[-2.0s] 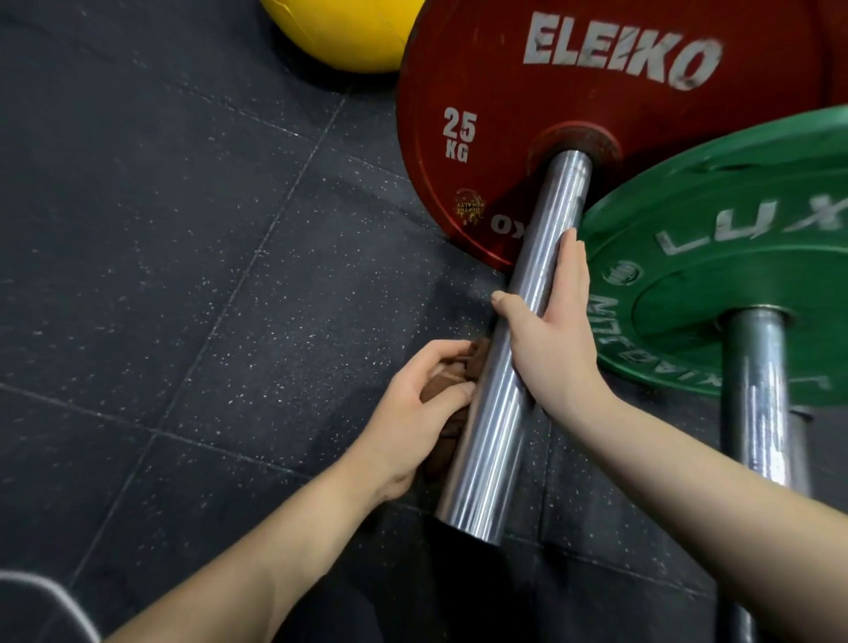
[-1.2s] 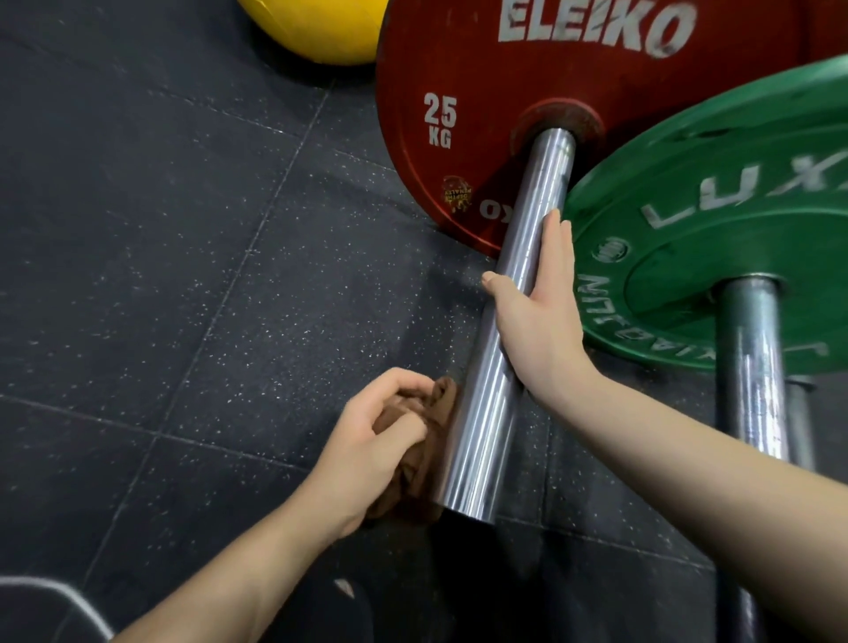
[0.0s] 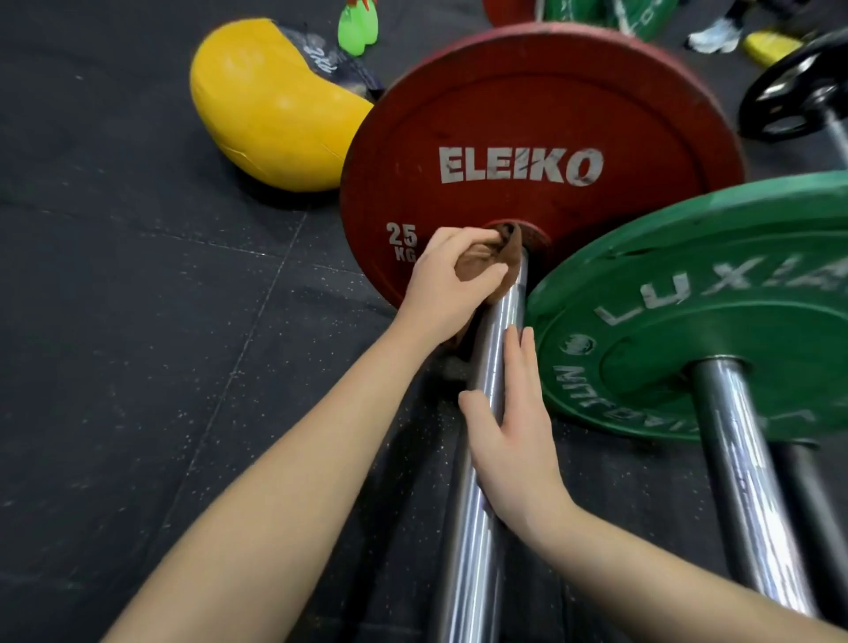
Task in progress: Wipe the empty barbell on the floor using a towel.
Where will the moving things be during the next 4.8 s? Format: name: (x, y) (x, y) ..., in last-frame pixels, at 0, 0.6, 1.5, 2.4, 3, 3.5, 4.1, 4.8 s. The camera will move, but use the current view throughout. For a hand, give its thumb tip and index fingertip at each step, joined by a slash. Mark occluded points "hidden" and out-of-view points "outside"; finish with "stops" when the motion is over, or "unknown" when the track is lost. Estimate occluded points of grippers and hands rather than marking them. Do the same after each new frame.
brown towel: (488, 265) (479, 281) (447, 364) (438, 434) (416, 521) (414, 584) (582, 361) (546, 353)
barbell with red plates: (523, 206) (523, 206) (523, 206) (523, 206) (523, 206) (523, 206) (523, 206) (502, 211)
left hand: (499, 265)/(499, 237) (487, 281)/(486, 254) (462, 372)/(459, 346) (451, 442)/(452, 415) (433, 528)/(428, 492) (434, 587)/(428, 553) (561, 215)/(569, 249) (519, 338)/(491, 336)
right hand: (472, 388)/(515, 319) (478, 391)/(511, 319) (481, 386)/(506, 319) (497, 388)/(505, 325) (477, 389)/(509, 327) (477, 386)/(500, 331) (556, 264)/(530, 270) (531, 338)/(560, 319)

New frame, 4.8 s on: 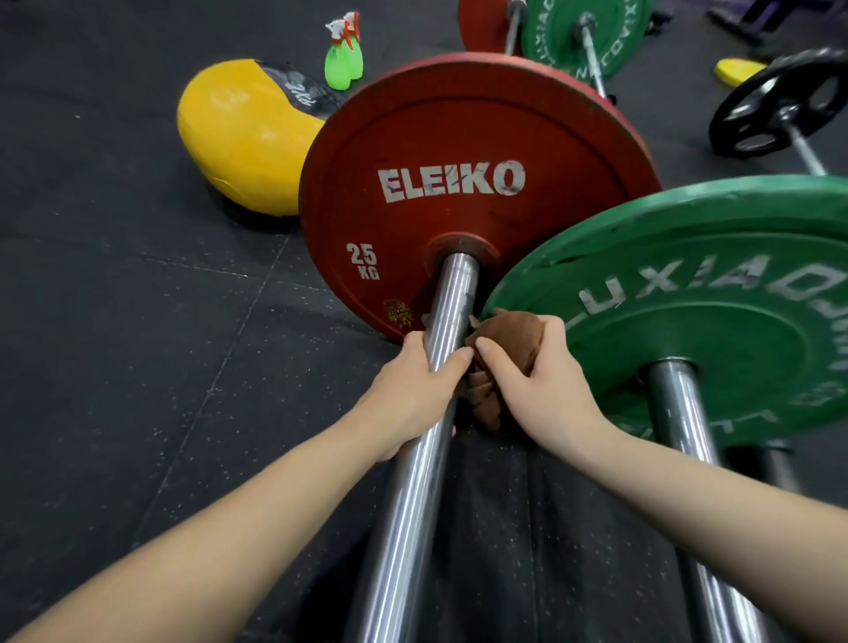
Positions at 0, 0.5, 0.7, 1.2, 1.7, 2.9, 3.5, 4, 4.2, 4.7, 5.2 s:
brown towel: (501, 361) (417, 277) (396, 249) (391, 263) (385, 288) (364, 383) (384, 484) (452, 567) (488, 629) (497, 339) (487, 282)
barbell with red plates: (466, 228) (399, 207) (377, 204) (390, 203) (398, 205) (406, 209) (435, 219) (470, 224) (482, 234) (513, 156) (513, 156)
left hand: (473, 346)/(450, 346) (366, 319)/(360, 325) (338, 311)/(337, 320) (345, 305)/(345, 317) (346, 297)/(344, 316) (340, 285)/(334, 294) (395, 313)/(384, 317) (454, 332)/(423, 326) (478, 339)/(443, 328) (454, 327)/(466, 350) (458, 240)/(492, 266)
right hand: (485, 346)/(514, 328) (402, 263)/(434, 247) (381, 234)/(413, 229) (378, 250)/(397, 250) (372, 277)/(390, 270) (346, 369)/(362, 350) (365, 472)/(383, 457) (427, 559)/(453, 538) outside/(486, 593) (473, 343)/(506, 317) (476, 301)/(479, 256)

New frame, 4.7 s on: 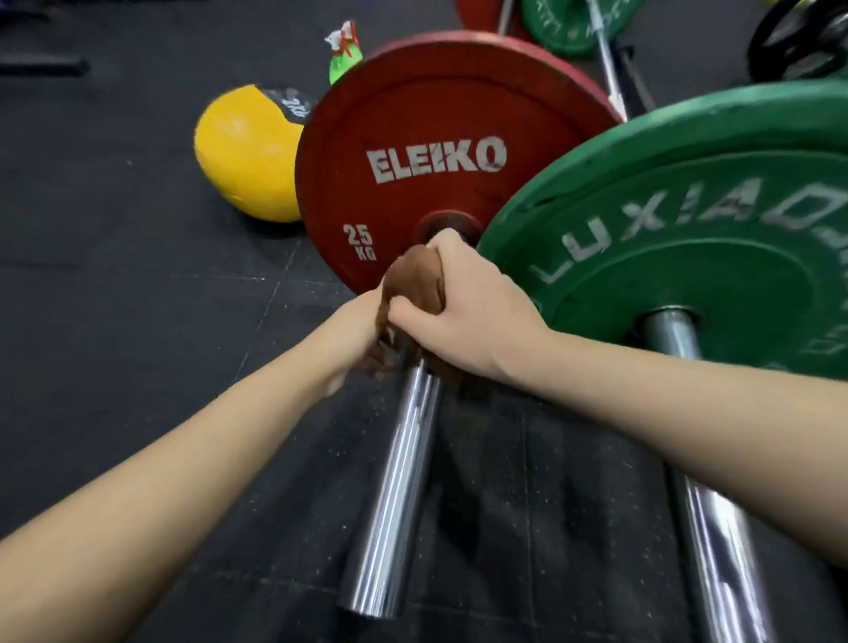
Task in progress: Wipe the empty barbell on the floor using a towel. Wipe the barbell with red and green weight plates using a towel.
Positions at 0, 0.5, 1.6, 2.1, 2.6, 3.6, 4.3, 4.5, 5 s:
brown towel: (413, 294) (419, 247) hidden hidden outside outside outside outside outside
left hand: (401, 294)/(416, 314) (399, 213)/(435, 234) unknown
right hand: (387, 299)/(423, 273) (409, 265)/(411, 224) unknown

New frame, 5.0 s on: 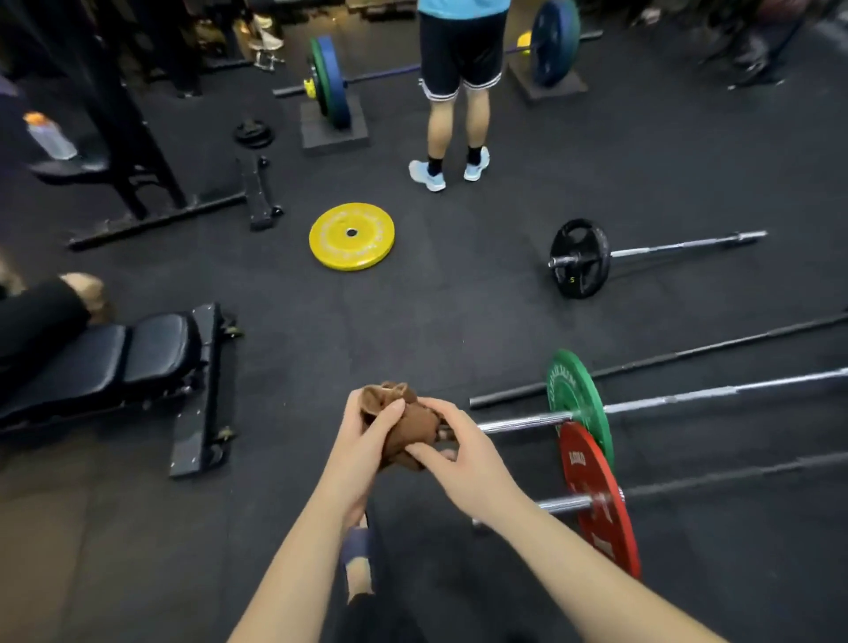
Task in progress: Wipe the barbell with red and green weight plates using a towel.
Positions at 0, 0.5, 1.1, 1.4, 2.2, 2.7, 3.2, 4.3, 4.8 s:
brown towel: (401, 423) (454, 277) (492, 246) (497, 283) (499, 381) (529, 387) (518, 368) (530, 345) (523, 347)
empty dark barbell: (702, 349) (702, 349) (702, 349) (702, 349) (702, 349) (609, 359) (595, 346) (586, 339) (586, 339)
left hand: (399, 407)/(399, 399) (458, 273)/(469, 266) (495, 248)/(506, 245) (501, 281)/(510, 288) (496, 366)/(498, 364) (502, 400)/(506, 386) (494, 373)/(502, 361) (489, 361)/(495, 348) (489, 361)/(494, 347)
right hand: (412, 450)/(415, 403) (453, 297)/(465, 272) (483, 246)/(511, 248) (482, 278)/(514, 286) (490, 383)/(506, 386) (522, 388)/(537, 393) (512, 371)/(524, 371) (525, 349)/(532, 346) (519, 353)/(523, 347)

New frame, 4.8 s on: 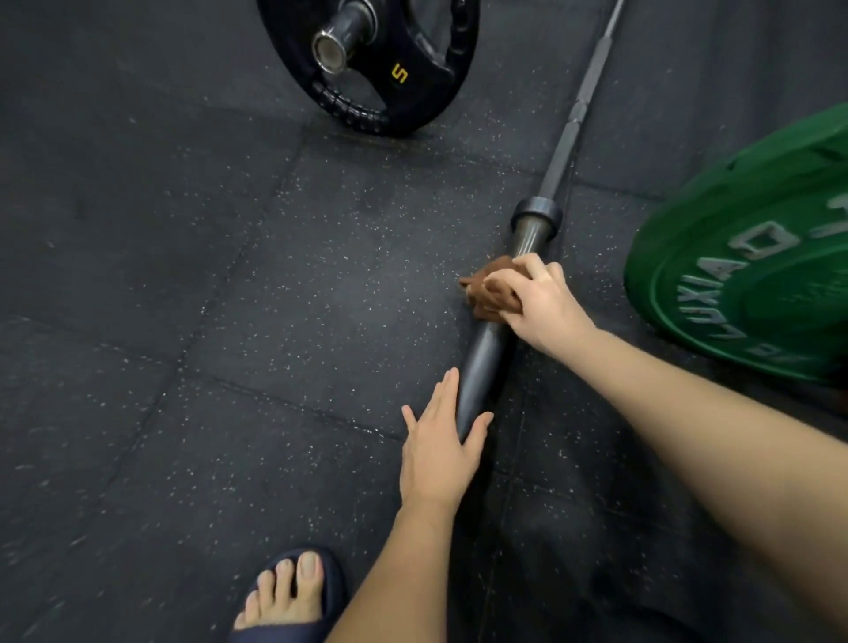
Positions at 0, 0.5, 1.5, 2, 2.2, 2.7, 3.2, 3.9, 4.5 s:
brown towel: (494, 289) (477, 337) (439, 423) (439, 427) (450, 411) (445, 437) (531, 431) (519, 309) (472, 230)
empty dark barbell: (567, 143) (567, 143) (567, 143) (567, 143) (567, 143) (567, 143) (572, 139) (545, 139) (523, 127)
left hand: (488, 408)/(450, 364) (483, 407)/(446, 367) (435, 515)/(420, 454) (454, 493)/(427, 449) (456, 499)/(422, 455) (384, 468)/(386, 427) (480, 387)/(458, 353) (443, 405)/(436, 335) (423, 388)/(416, 323)
right hand: (505, 311)/(494, 291) (486, 359)/(471, 334) (437, 434)/(422, 413) (444, 450)/(443, 429) (451, 433)/(452, 411) (458, 468)/(456, 425) (519, 447)/(530, 409) (507, 325)/(528, 304) (474, 232)/(466, 214)

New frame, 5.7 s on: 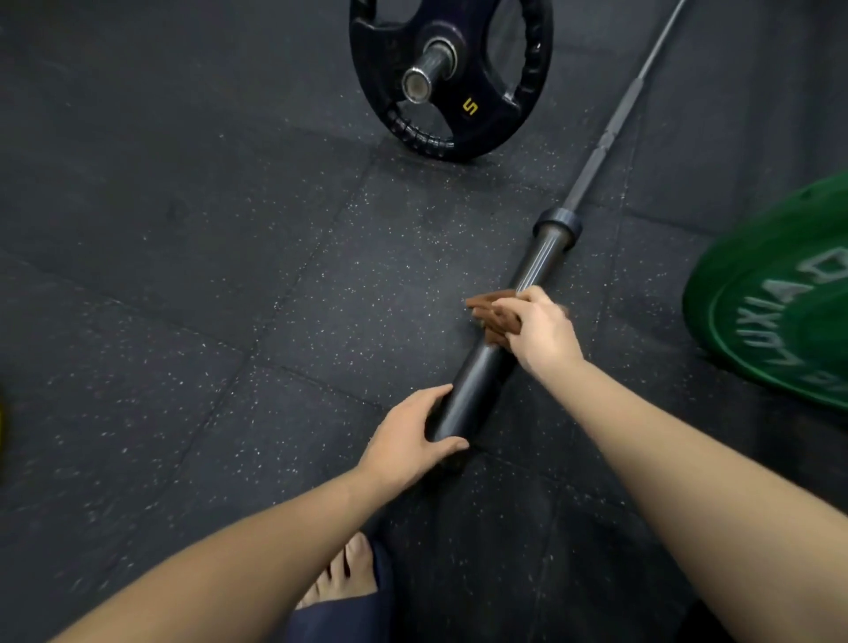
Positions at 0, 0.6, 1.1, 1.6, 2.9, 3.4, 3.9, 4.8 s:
brown towel: (497, 316) (458, 397) (437, 434) (428, 461) (556, 251) (486, 238) (491, 226) (454, 287)
empty dark barbell: (599, 154) (599, 154) (599, 154) (599, 154) (573, 138) (556, 136) (569, 123) (569, 123)
left hand: (468, 440)/(447, 382) (446, 478)/(424, 396) (424, 476)/(421, 400) (392, 414)/(394, 394) (453, 375)/(439, 309) (439, 369)/(428, 305) (445, 370)/(432, 307) (418, 394)/(402, 346)
right hand: (501, 325)/(480, 310) (463, 408)/(448, 391) (440, 439)/(426, 426) (430, 480)/(415, 465) (554, 256)/(563, 240) (484, 248)/(474, 234) (500, 228)/(490, 232) (457, 293)/(445, 297)

